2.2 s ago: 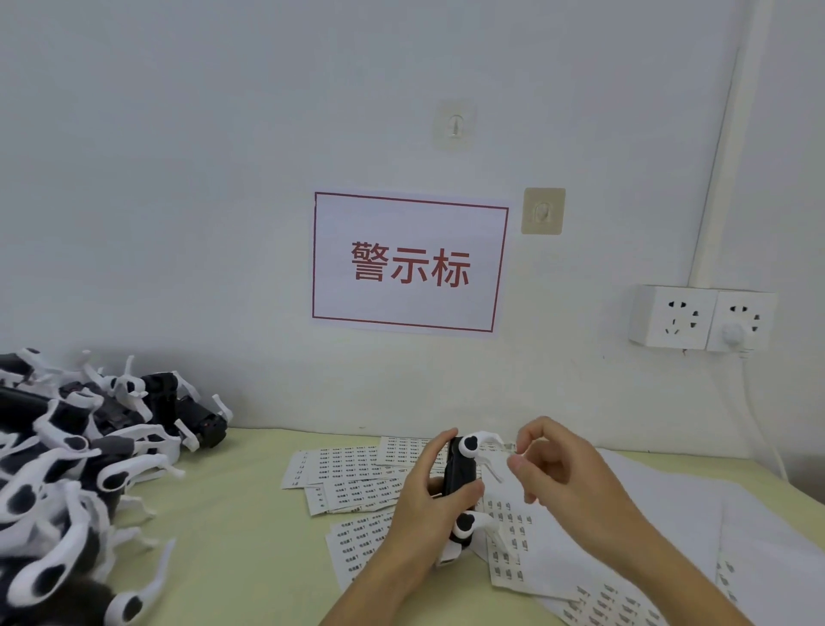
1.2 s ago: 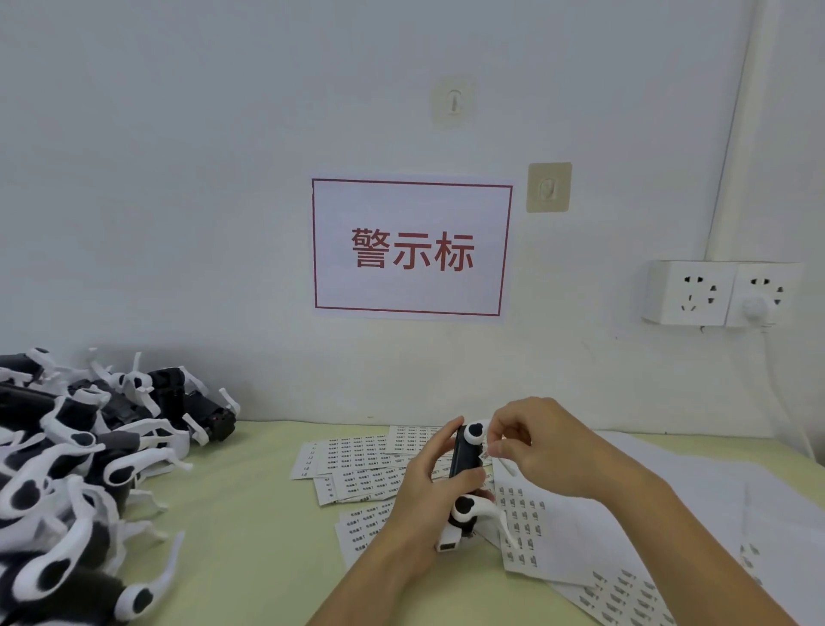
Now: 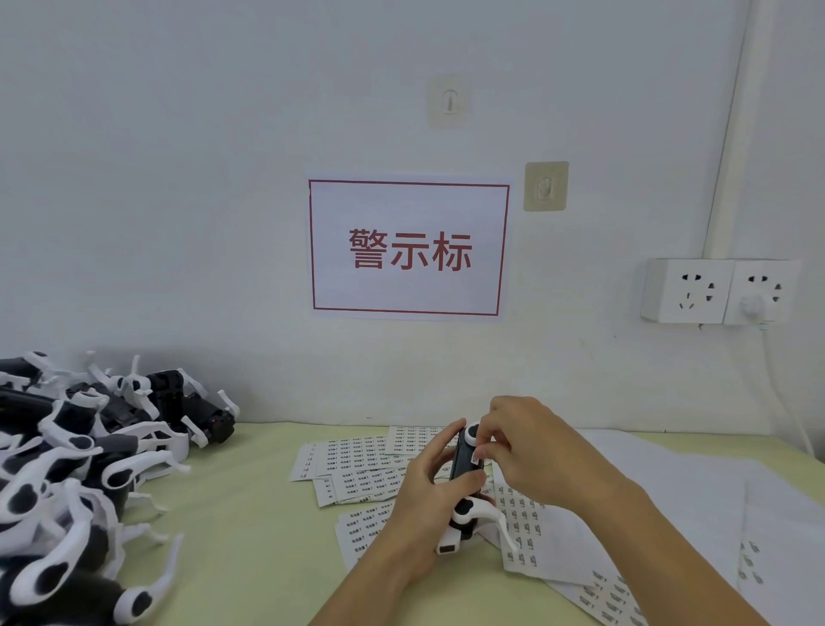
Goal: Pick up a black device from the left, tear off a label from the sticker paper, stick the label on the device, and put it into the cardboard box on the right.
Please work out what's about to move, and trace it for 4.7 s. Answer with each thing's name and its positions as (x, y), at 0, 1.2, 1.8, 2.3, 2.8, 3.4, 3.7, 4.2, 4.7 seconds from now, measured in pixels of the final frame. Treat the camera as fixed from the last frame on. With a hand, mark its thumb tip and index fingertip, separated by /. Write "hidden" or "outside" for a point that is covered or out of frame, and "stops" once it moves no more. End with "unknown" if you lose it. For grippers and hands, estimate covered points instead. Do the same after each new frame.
small white label: (474, 453) hidden hidden hidden hidden (460, 459) stops
left hand: (487, 479)/(472, 417) (485, 475)/(472, 419) (480, 464)/(470, 423) (472, 462)/(468, 427) (459, 450)/(457, 438) (460, 450)/(455, 440) (462, 458)/(451, 443) (468, 472)/(466, 440) (462, 485)/(472, 433)
right hand: (472, 435)/(471, 443) (467, 438)/(471, 438) (476, 433)/(486, 441) (470, 439)/(485, 438) (472, 446)/(472, 445) (461, 459)/(445, 460) (473, 419)/(459, 424) (478, 420)/(454, 428) (471, 410)/(455, 421)

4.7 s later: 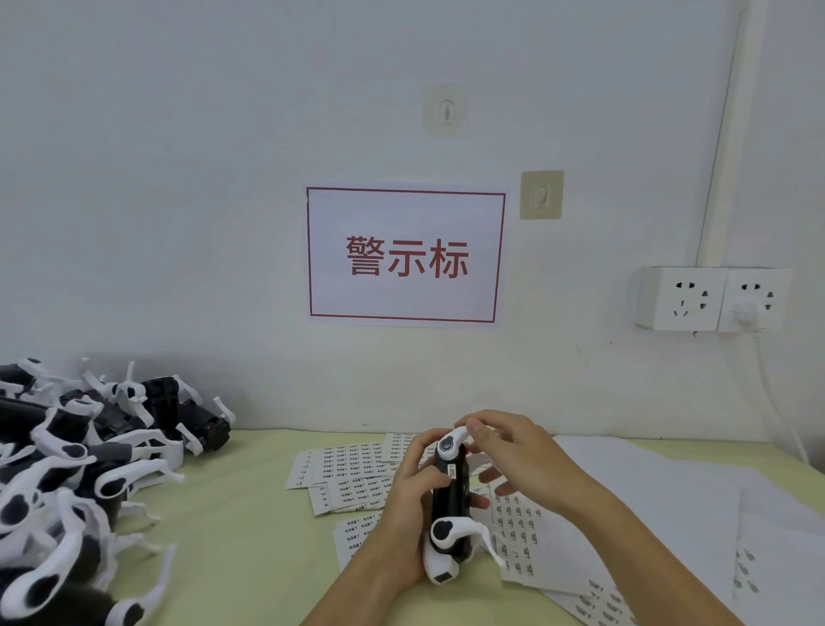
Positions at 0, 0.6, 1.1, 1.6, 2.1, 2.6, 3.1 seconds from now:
black and white robot dog toy: (450, 502) (472, 449) (477, 459) (483, 456) (515, 443) (500, 434) (549, 450)
small white label: (451, 471) (487, 430) (498, 456) (502, 451) (537, 448) (522, 441) (571, 441)
left hand: (458, 494)/(468, 441) (442, 447)/(442, 450) (445, 444)/(438, 453) (447, 479)/(446, 444) (472, 437)/(470, 394) (471, 413)/(473, 388) (508, 435)/(507, 419)
right hand: (467, 418)/(451, 429) (533, 411)/(520, 415) (536, 465)/(531, 467) (539, 463)/(536, 472) (562, 472)/(546, 438) (557, 440)/(539, 458) (598, 426)/(571, 454)

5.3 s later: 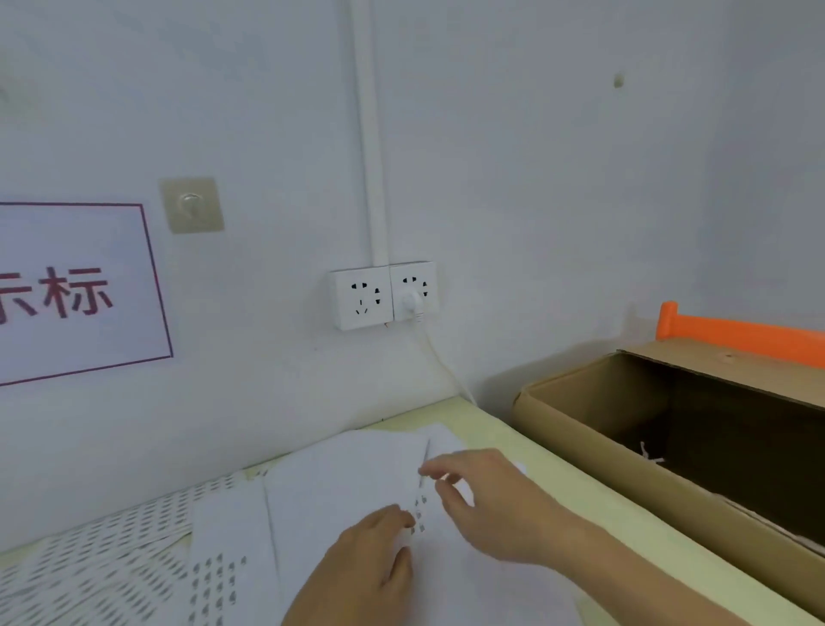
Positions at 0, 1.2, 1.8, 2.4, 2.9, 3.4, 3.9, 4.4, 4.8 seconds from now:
narrow, partly used sticker sheet: (233, 561) (233, 561) (233, 561) (233, 561) (233, 561) (233, 561) (233, 561) (233, 561) (219, 583)

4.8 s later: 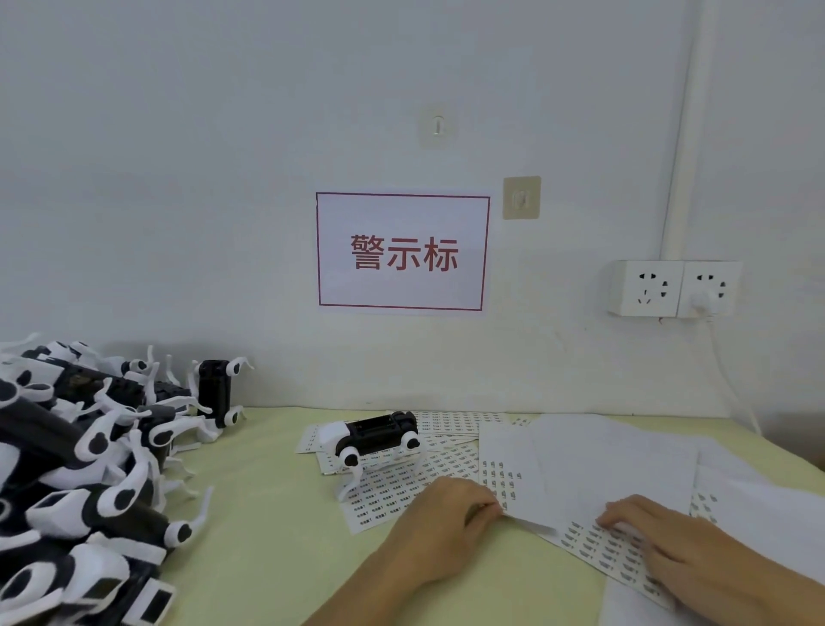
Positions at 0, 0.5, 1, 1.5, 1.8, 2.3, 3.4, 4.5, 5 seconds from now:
narrow, partly used sticker sheet: (518, 474) (511, 475) (504, 454) (491, 467) (478, 456) (476, 470) (472, 492) (469, 493) (464, 492)
left hand: (499, 501)/(478, 528) (500, 500)/(482, 527) (474, 463)/(473, 488) (475, 465)/(479, 489) (468, 469)/(472, 463) (465, 462)/(470, 451) (456, 520)/(459, 504) (459, 461)/(461, 469) (438, 452)/(446, 464)
right hand: (634, 535)/(585, 517) (618, 553)/(616, 499) (530, 452)/(535, 485) (495, 455)/(485, 455) (485, 461)/(472, 453) (478, 464)/(468, 460) (467, 477)/(478, 493) (476, 482)/(488, 500) (477, 474)/(461, 466)

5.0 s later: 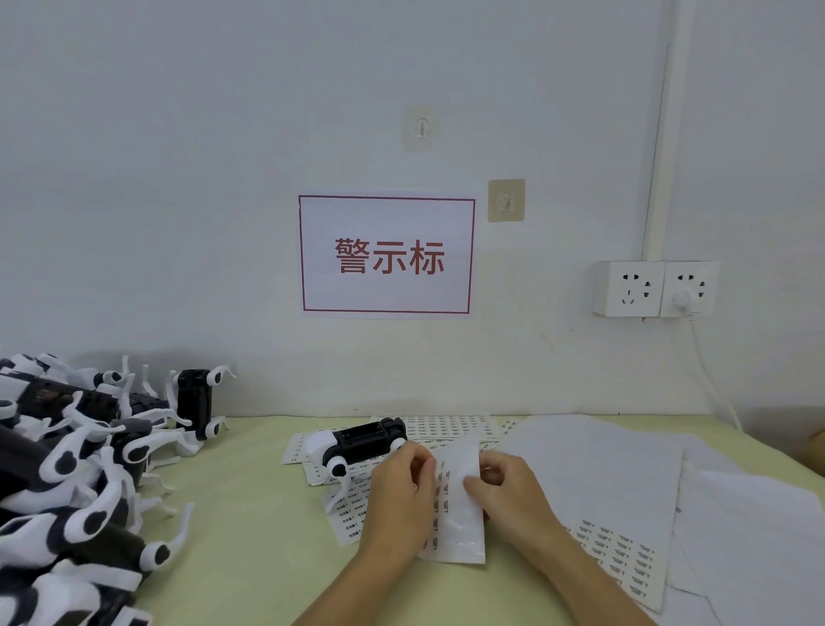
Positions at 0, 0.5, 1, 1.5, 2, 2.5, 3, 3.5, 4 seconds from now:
black and white robot dog toy: (361, 441) (361, 441) (361, 441) (361, 441) (361, 441) (361, 441) (358, 443) (357, 428) (416, 466)
narrow, partly used sticker sheet: (455, 499) (446, 514) (451, 525) stops
small white label: hidden (423, 452) (423, 451) (433, 455) (441, 453) (451, 465) (462, 458) (461, 458) (475, 456)
left hand: (428, 458)/(437, 471) (420, 451)/(426, 465) (417, 452)/(431, 460) (424, 460)/(433, 465) (428, 458)/(431, 467) (445, 463)/(454, 472) (393, 430)/(405, 412) (375, 429)/(361, 405) (435, 448)/(420, 420)
right hand: (468, 480)/(452, 472) (458, 478)/(439, 451) (451, 501)/(417, 447) (474, 498)/(433, 459) (459, 468)/(449, 457) (455, 468)/(452, 477) (466, 461)/(466, 473) (465, 460)/(462, 472) (486, 448)/(471, 461)

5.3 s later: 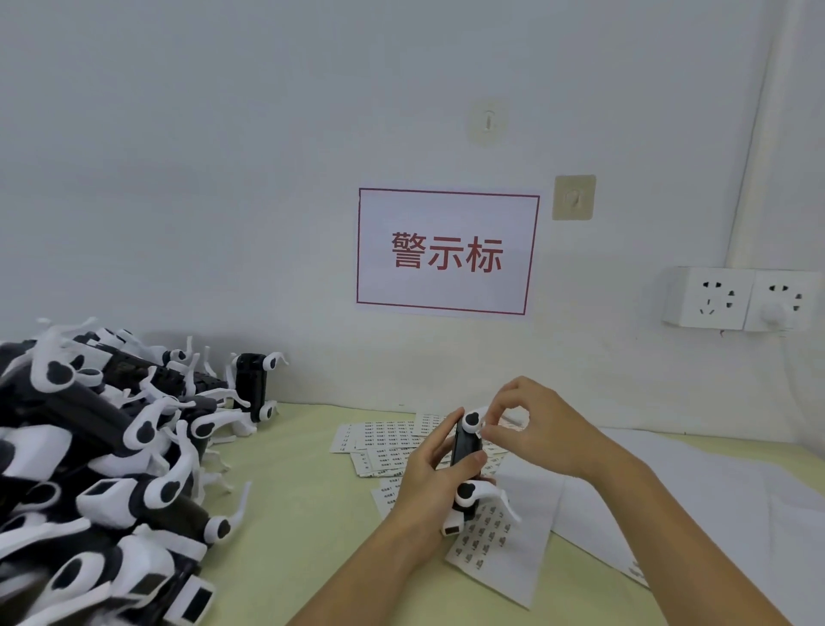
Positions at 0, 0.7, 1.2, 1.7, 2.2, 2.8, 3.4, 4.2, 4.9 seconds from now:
small white label: (481, 434) (481, 443) (482, 444) (482, 445) (478, 444) (476, 441) (460, 438) hidden hidden
left hand: (488, 454)/(469, 405) (494, 463)/(475, 404) (494, 463)/(475, 405) (490, 446)/(474, 405) (485, 439)/(473, 405) (482, 440)/(469, 405) (466, 447)/(460, 411) (457, 439)/(453, 416) (459, 446)/(457, 414)
right hand: (476, 426)/(483, 432) (480, 430)/(473, 435) (482, 428)/(468, 431) (477, 428)/(469, 429) (476, 429)/(469, 428) (472, 421)/(469, 422) (476, 408)/(476, 412) (478, 422)/(462, 405) (451, 429)/(455, 413)

